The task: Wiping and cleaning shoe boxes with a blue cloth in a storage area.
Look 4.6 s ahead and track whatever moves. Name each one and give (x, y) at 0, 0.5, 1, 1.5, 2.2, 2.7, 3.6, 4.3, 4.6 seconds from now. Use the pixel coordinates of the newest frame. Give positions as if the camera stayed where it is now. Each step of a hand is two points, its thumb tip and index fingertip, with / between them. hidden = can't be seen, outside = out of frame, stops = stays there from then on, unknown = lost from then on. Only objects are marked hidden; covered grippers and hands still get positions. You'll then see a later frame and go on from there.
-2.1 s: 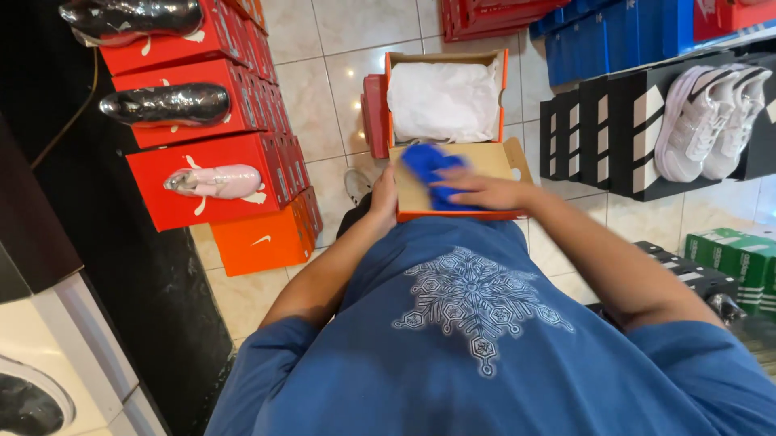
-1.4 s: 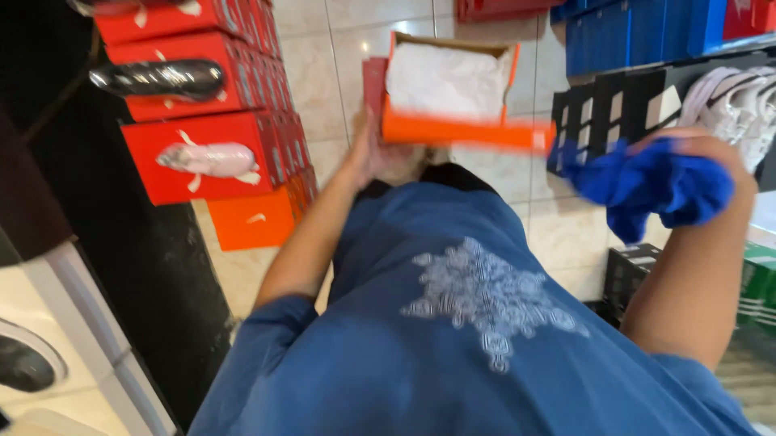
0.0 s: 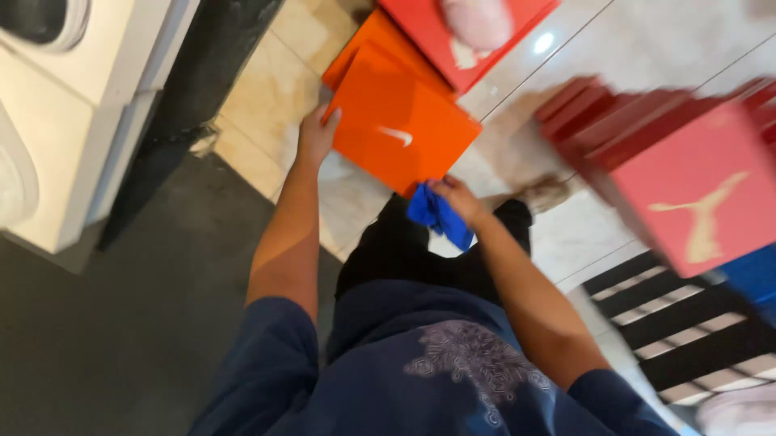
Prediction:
blue cloth: (436, 216) (452, 179) (521, 117) (637, 236) outside hidden hidden outside outside
orange Nike shoe box: (400, 124) (392, 116) (395, 101) stops
pink plastic-wrapped sneaker: (477, 19) (477, 19) (502, 65) (545, 144) outside outside outside outside outside
left hand: (340, 111)/(335, 102) (356, 44)/(344, 20) unknown
right hand: (428, 182)/(430, 180) (446, 143)/(449, 145) (557, 103)/(557, 88) (626, 221)/(701, 143) outside unknown

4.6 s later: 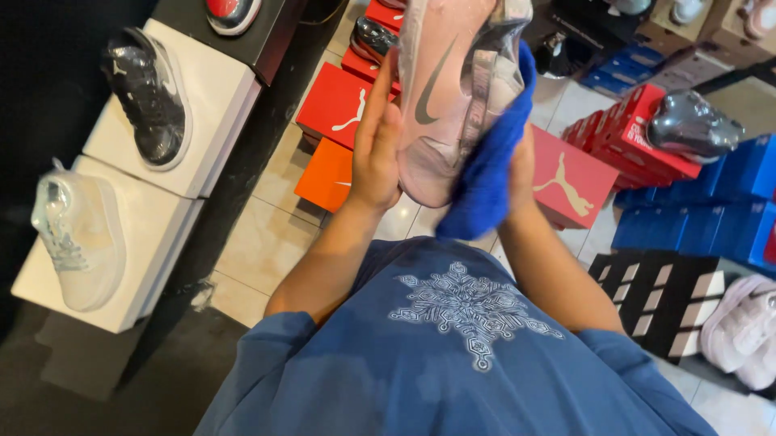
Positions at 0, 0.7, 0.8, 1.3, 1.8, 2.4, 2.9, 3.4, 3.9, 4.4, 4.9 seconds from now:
blue cloth: (491, 163) (529, 96) (467, 137) (378, 184) (335, 197) (332, 203) (399, 217) (405, 219) (445, 226) (588, 196) (577, 161)
pink plastic-wrapped sneaker: (455, 97) (447, 141) (385, 109) (332, 135) (291, 182) (281, 193) (285, 191) (294, 196) (309, 184) (330, 165) (330, 165)
red Puma box with gold logo: (567, 179) (567, 179) (567, 179) (567, 179) (567, 179) (567, 179) (567, 179) (567, 179) (567, 179) (567, 179) (635, 69)
left hand: (397, 112)/(399, 64) (463, 171)/(458, 139) (455, 174)/(452, 145) (324, 160)/(313, 148) (281, 158)/(241, 179) (275, 167)/(235, 180) (274, 176)/(244, 179) (286, 181)/(263, 183) (318, 166)/(309, 152) (462, 159)/(462, 153) (518, 122)/(509, 119)
right hand: (494, 154)/(536, 72) (533, 142)/(531, 68) (493, 190)/(483, 123) (395, 190)/(379, 157) (332, 186)/(321, 176) (330, 192)/(325, 184) (399, 207)/(401, 195) (410, 212)/(414, 200) (454, 218)/(462, 206) (597, 193)/(613, 188) (538, 149)/(563, 141)

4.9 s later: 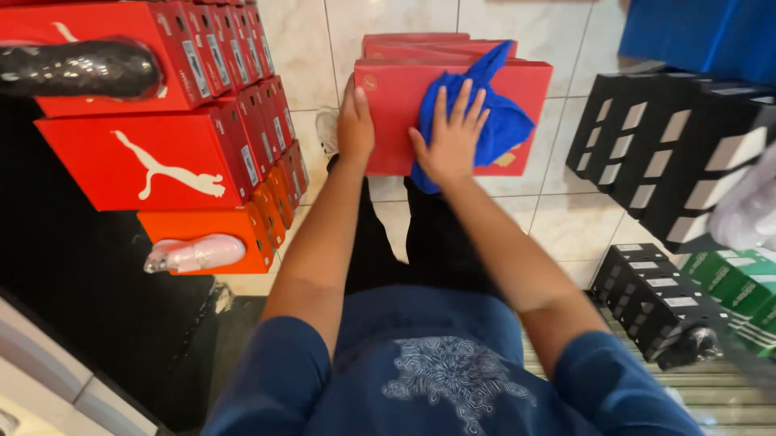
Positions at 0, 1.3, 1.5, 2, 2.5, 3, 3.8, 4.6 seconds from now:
blue cloth: (479, 115) (420, 79) (494, 111) (487, 125) (529, 142) (401, 159) (324, 117) (351, 112)
red Puma box with gold logo: (449, 119) (452, 101) (452, 98) (463, 95) (462, 100) (464, 93) (455, 97) (455, 117)
left hand: (358, 90)/(348, 74) (363, 79)/(354, 65) (367, 72)/(361, 59) (378, 85)/(371, 68) (398, 84)/(372, 65) (399, 84)/(364, 65) (333, 131)/(318, 120) (345, 114)/(352, 115)
right hand: (411, 126)/(445, 86) (381, 113)/(393, 70) (439, 138)/(450, 107) (433, 145)/(446, 110) (546, 107)/(547, 104) (409, 127)/(406, 132) (485, 117)/(530, 96) (500, 124)/(541, 95)

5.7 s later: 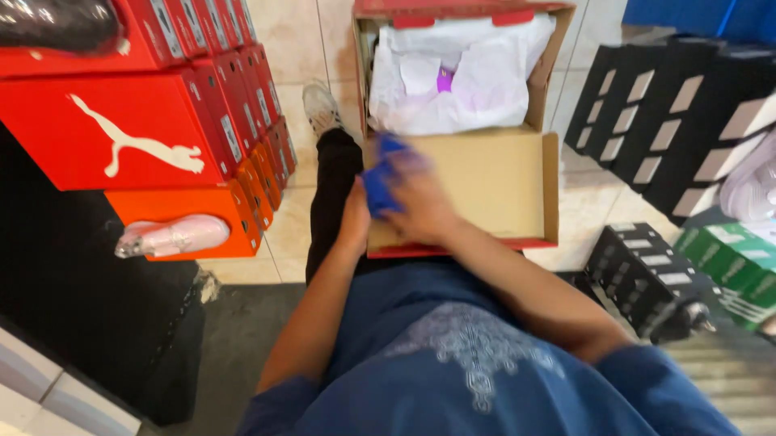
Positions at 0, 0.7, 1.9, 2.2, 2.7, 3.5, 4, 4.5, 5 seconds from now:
blue cloth: (384, 179) (423, 218) (535, 136) (539, 140) (500, 299) (391, 303) (340, 241) (322, 206) (316, 213)
red Puma box with gold logo: (461, 131) (452, 129) (434, 86) (436, 95) (450, 198) (349, 243) (309, 202) (323, 161) (321, 164)
left hand: (358, 179)/(366, 173) (361, 177)/(364, 171) (378, 82)/(356, 75) (374, 92)/(353, 88) (322, 241)/(314, 219) (267, 285)/(255, 272) (236, 225)/(226, 224) (242, 197)/(228, 200) (252, 199)/(241, 207)
right hand: (390, 210)/(392, 178) (446, 243)/(435, 224) (527, 96)/(540, 80) (518, 115)/(516, 97) (485, 272)/(491, 241) (367, 293)/(375, 269) (314, 233)/(323, 219) (312, 190)/(310, 196) (305, 195)/(300, 196)

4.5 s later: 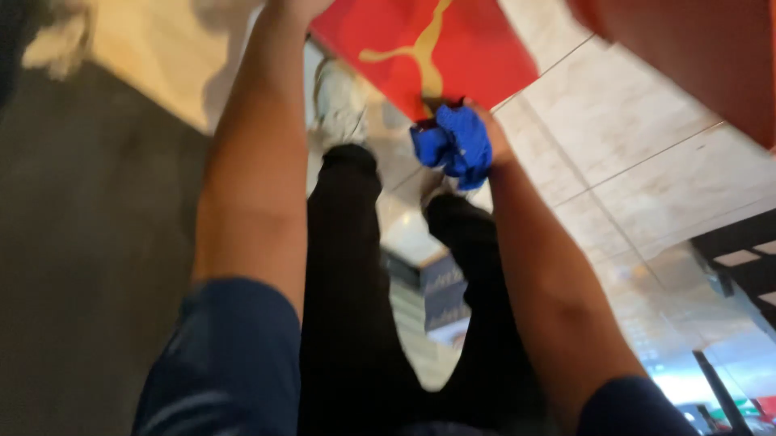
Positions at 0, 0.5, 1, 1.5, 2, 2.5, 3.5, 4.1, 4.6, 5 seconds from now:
blue cloth: (452, 144) (430, 144) (413, 127) (467, 284) outside hidden hidden hidden outside outside
red Puma box with gold logo: (424, 48) (408, 48) (406, 13) (380, 4) stops
left hand: outside (336, 11)/(298, 5) outside (369, 196)/(366, 176) (683, 382)/(694, 363) outside unknown
right hand: (466, 107)/(447, 110) (447, 102)/(428, 94) (418, 78)/(391, 77) (552, 200)/(516, 192) outside unknown

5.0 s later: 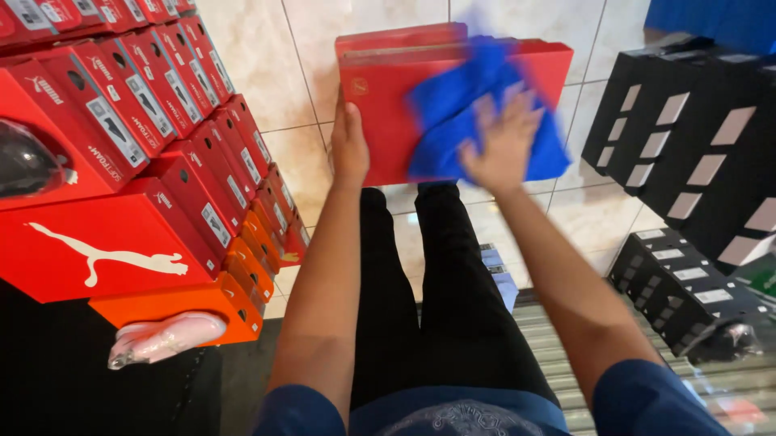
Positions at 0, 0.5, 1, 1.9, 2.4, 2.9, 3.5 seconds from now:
blue cloth: (479, 115) (448, 113) (554, 76) (500, 174) (360, 223) (359, 206) (330, 78)
red Puma box with gold logo: (451, 114) (447, 106) (444, 105) (455, 105) (457, 102) (466, 106) (466, 107)
left hand: (349, 104)/(347, 78) (361, 104)/(348, 89) (384, 106)/(359, 95) (382, 105)/(352, 96) (370, 115)/(343, 103) (364, 211)/(351, 200) (337, 97)/(349, 94)
right hand: (457, 137)/(473, 94) (435, 146)/(455, 106) (591, 78)/(572, 67) (469, 161)/(457, 154) (352, 228)/(347, 216) (422, 208)/(414, 188) (509, 104)/(569, 69)

